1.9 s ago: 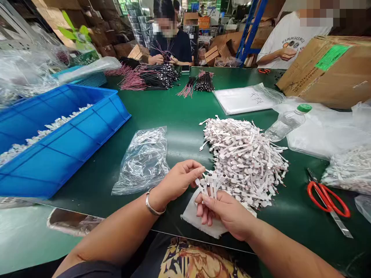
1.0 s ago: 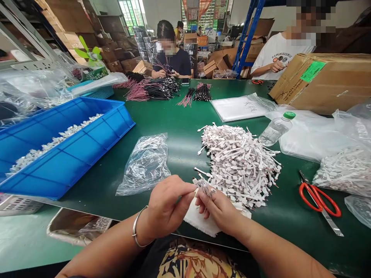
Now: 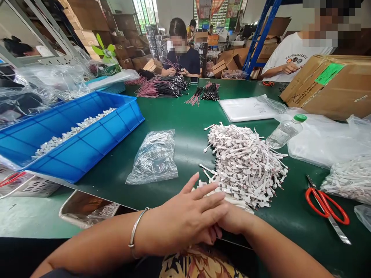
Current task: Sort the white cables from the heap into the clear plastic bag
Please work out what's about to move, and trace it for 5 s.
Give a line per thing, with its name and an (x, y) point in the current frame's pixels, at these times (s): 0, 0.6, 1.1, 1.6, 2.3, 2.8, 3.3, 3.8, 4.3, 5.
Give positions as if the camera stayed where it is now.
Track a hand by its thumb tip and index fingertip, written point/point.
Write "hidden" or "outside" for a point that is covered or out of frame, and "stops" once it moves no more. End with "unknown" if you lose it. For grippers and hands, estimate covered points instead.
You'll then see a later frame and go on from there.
bunch of white cables: (206, 206) (202, 208) (191, 206) (158, 212) (167, 166) (164, 159) (162, 152) hidden hidden hidden
clear plastic bag: (154, 158) (154, 158) (154, 158) (160, 160) (161, 160) (152, 163) (170, 169) (167, 163) (163, 160) (163, 160)
single white cable: hidden hidden hidden hidden hidden hidden hidden hidden (210, 175) (214, 193)
white cloth: (235, 206) (235, 206) (235, 206) (235, 206) (235, 206) (235, 206) (235, 206) (235, 206) (215, 212) (221, 214)
left hand: (214, 234)/(232, 212) (194, 213)/(195, 215) (191, 214)/(197, 204) (157, 183)/(163, 183) (169, 181)/(177, 173) (171, 180)/(175, 176) (159, 159)/(156, 155) (156, 149)/(156, 147) (200, 168)/(203, 172) (214, 187)/(213, 183)
right hand: (195, 213)/(206, 237) (198, 216)/(199, 223) (195, 202)/(186, 198) (163, 208)/(149, 208) (155, 172)/(154, 164) unknown

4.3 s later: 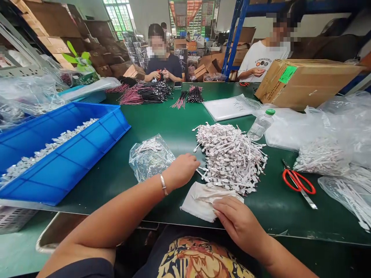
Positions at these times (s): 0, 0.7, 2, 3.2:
single white cable: (201, 170) (206, 185) (212, 200) (210, 203)
left hand: (191, 165)/(195, 168) (205, 180)/(204, 177) (206, 200)/(205, 196) (205, 203)/(203, 199)
right hand: (220, 215)/(211, 209) (223, 213)/(222, 197) (220, 208)/(218, 202) (220, 213)/(218, 204)

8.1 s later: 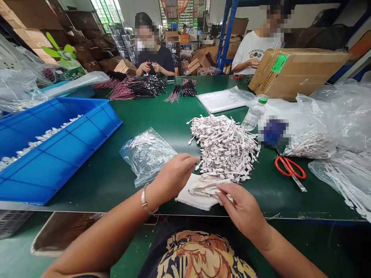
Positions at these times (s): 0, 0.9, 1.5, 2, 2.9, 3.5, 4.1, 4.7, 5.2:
single white cable: (220, 193) (206, 193) (206, 193) (205, 191) (205, 189) (200, 188) (184, 189) hidden hidden
left hand: (195, 169)/(202, 165) (197, 196)/(197, 189) (194, 188)/(196, 198) (191, 186)/(195, 189) (194, 198)/(198, 197) (181, 194)/(182, 198) (167, 185)/(170, 175) (140, 171)/(147, 167) (141, 176)/(148, 171)
right hand: (221, 196)/(216, 188) (218, 199)/(215, 192) (219, 194)/(216, 203) (219, 191)/(218, 201) (213, 191)/(212, 195) (212, 192)/(210, 195) (189, 193)/(176, 191) (149, 174)/(149, 174) (143, 153)/(144, 152)

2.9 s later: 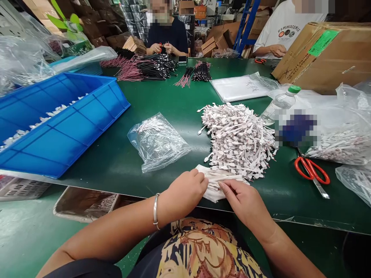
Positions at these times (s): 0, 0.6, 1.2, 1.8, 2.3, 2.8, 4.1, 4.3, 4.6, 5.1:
clear plastic bag: (158, 142) (158, 142) (158, 142) (148, 139) (150, 143) (160, 147) (163, 149) (161, 149) (159, 150) (148, 138)
single white cable: (213, 181) (208, 180) (193, 181) hidden hidden hidden hidden hidden hidden hidden
left hand: (202, 189)/(205, 188) (187, 183)/(188, 188) (175, 174)/(178, 164) (147, 157)/(154, 153) (148, 162)/(155, 158) (133, 140)/(135, 140) (142, 138)/(141, 134) (141, 137)/(142, 135) (150, 140)/(149, 133) (144, 125)/(143, 127)
right hand: (223, 184)/(220, 189) (222, 186)/(218, 188) (198, 185)/(185, 182) (155, 160)/(155, 160) (149, 137)/(151, 137) (149, 147)/(150, 140) (150, 149)/(150, 142) (151, 153)/(151, 147) (151, 154)/(152, 147) (184, 206)/(179, 195)

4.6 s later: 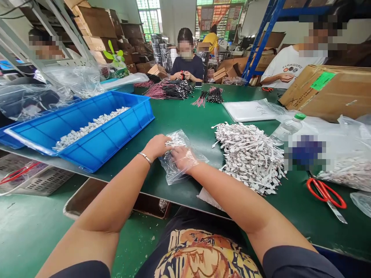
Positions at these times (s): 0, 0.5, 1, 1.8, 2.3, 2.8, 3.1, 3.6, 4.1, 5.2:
clear plastic bag: (179, 157) (172, 145) (163, 147) stops
bunch of white cables: hidden hidden hidden hidden hidden (218, 163) (218, 164) (220, 164) (220, 164) (211, 167)
left hand: (173, 147)/(171, 142) (169, 135)/(168, 136) (242, 180)/(238, 181) (245, 182)/(248, 178) (220, 172)/(220, 175) (217, 163)/(214, 172) (219, 163)/(217, 172) (215, 165)/(215, 172) (213, 175)/(214, 173) (212, 172)/(218, 161)
right hand: (173, 159)/(173, 154) (205, 205)/(199, 196) (248, 207)/(242, 195) (256, 198)/(260, 179) (236, 191)/(236, 166) (232, 179)/(229, 178) (215, 170)/(213, 170) (218, 166)/(218, 163) (219, 162)/(216, 165) (209, 169)/(206, 165)

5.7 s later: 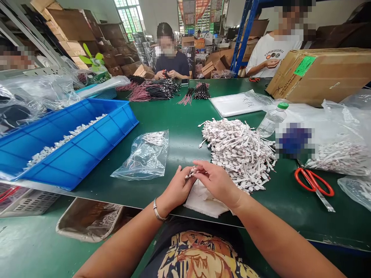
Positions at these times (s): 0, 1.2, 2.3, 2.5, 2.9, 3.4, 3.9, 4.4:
bunch of white cables: (193, 172) (192, 159) (202, 160) (201, 162) (204, 164) (202, 162) stops
left hand: (197, 175)/(203, 170) (192, 149)/(195, 150) (201, 150)/(205, 150) (203, 152)/(207, 155) (204, 152)/(206, 155) (201, 151)/(203, 151) (201, 150)/(205, 150) (202, 150)/(206, 150)
right hand: (197, 173)/(192, 163) (207, 157)/(202, 157) (214, 158)/(211, 166) (211, 162)/(214, 172) (214, 157)/(215, 168) (212, 159)/(213, 171) (210, 160)/(210, 169) (204, 170)/(205, 176)

